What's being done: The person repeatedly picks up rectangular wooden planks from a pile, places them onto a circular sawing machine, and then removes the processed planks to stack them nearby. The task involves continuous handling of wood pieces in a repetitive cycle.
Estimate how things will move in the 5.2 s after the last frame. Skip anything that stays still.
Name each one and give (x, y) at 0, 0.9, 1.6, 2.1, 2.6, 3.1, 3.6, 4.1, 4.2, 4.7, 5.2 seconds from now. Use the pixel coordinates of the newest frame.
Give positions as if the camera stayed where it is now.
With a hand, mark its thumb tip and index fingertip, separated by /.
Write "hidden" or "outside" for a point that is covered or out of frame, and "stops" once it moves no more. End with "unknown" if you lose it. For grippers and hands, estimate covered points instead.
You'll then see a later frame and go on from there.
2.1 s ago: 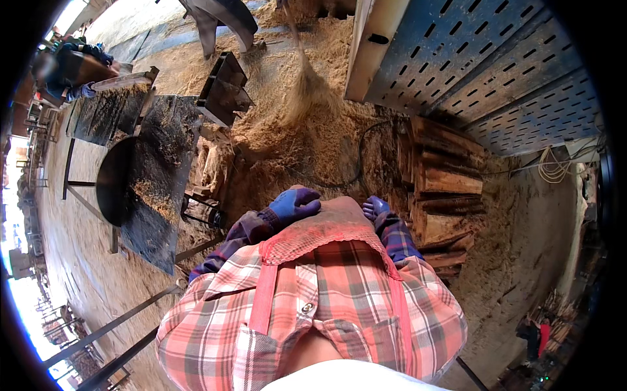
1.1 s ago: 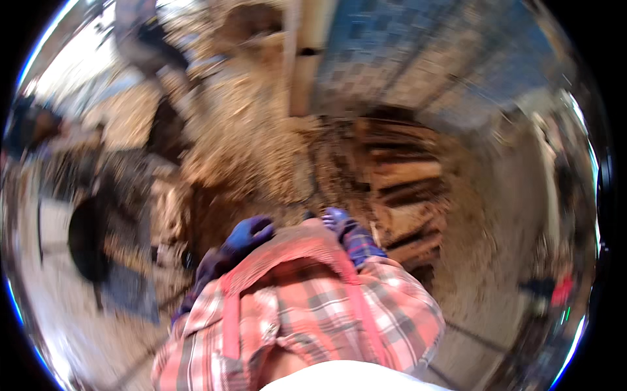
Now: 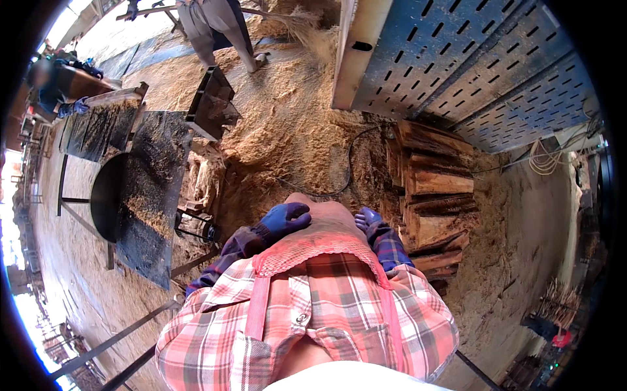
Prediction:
left hand: (308, 219)/(306, 210) (314, 222)/(311, 212) (310, 219)/(306, 213) (301, 219)/(299, 217) (279, 221)/(281, 214) (256, 230)/(255, 231) (246, 249)/(248, 250) (251, 217)/(251, 222) (249, 213)/(251, 218) (256, 182)/(258, 183) (267, 142)/(265, 144)
right hand: (362, 207)/(357, 210) (362, 212)/(360, 214) (361, 210)/(363, 213) (356, 207)/(353, 210) (341, 199)/(342, 205) (346, 203)/(343, 208) (361, 226)/(359, 230) (356, 219)/(355, 219) (356, 206)/(356, 207) (336, 106)/(336, 109) (382, 128)/(386, 131)

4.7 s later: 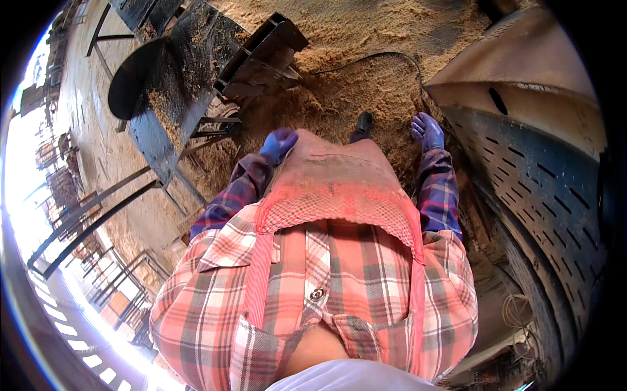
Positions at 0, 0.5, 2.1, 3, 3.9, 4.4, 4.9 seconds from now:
left hand: (295, 138)/(297, 138) (326, 119)/(325, 115) (330, 51)/(318, 24) stops
right hand: (425, 114)/(422, 117) (448, 156)/(449, 162) (407, 116)/(404, 120) (406, 114)/(406, 118) (404, 116)/(400, 116) (399, 122)/(399, 124) (398, 121)/(400, 121)

